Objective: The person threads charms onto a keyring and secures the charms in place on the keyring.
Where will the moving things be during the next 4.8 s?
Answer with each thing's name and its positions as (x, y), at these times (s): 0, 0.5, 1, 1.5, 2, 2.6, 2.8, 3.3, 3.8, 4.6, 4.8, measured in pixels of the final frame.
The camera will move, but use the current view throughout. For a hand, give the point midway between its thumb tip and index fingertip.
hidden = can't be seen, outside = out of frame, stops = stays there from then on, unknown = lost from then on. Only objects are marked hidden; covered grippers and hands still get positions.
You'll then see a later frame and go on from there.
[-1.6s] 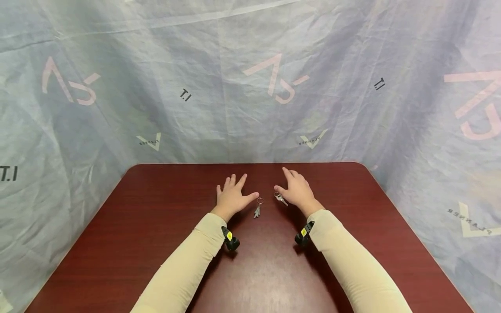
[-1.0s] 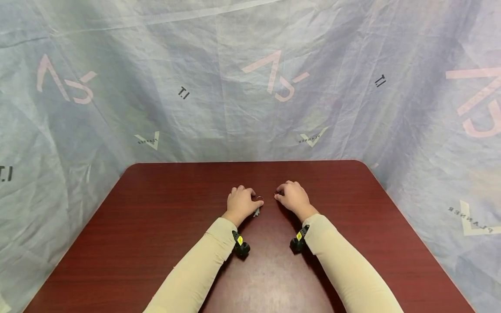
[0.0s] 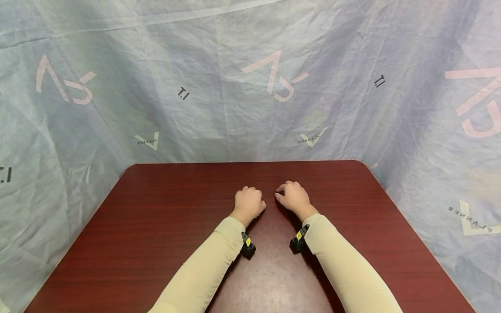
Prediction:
metal keyring with small figure charm: (258, 211) (258, 212) (258, 205) (257, 195) (256, 189) (254, 188) (253, 188) (250, 187) (251, 185) (255, 181) (254, 182)
small silver key: hidden (276, 196) (279, 197) (276, 192) (273, 185) (271, 178) (270, 176) (265, 178) stops
left hand: (261, 203) (259, 201) (259, 195) (258, 188) (257, 182) (258, 179) (258, 179) (257, 178) (257, 179) (257, 176) (255, 175)
right hand: (277, 194) (278, 192) (279, 189) (278, 185) (274, 179) (272, 174) (272, 171) (265, 173) stops

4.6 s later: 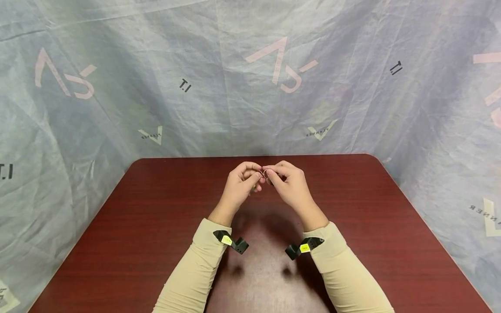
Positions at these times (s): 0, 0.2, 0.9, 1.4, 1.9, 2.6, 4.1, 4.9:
small silver key: (266, 176) (266, 176) (266, 176) (265, 177) (266, 179) (267, 180) (269, 186) (269, 186)

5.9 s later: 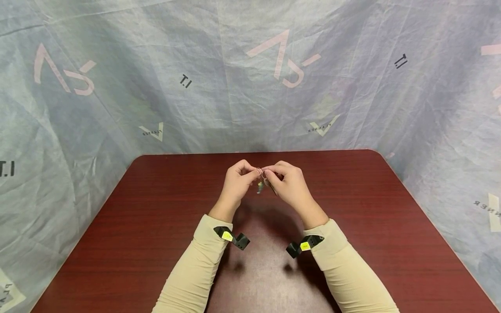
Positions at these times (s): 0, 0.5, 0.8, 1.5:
small silver key: (271, 184) (275, 183) (279, 177) (279, 183)
left hand: (259, 172) (262, 174) (264, 177) (255, 182)
right hand: (265, 171) (269, 168) (274, 166) (278, 178)

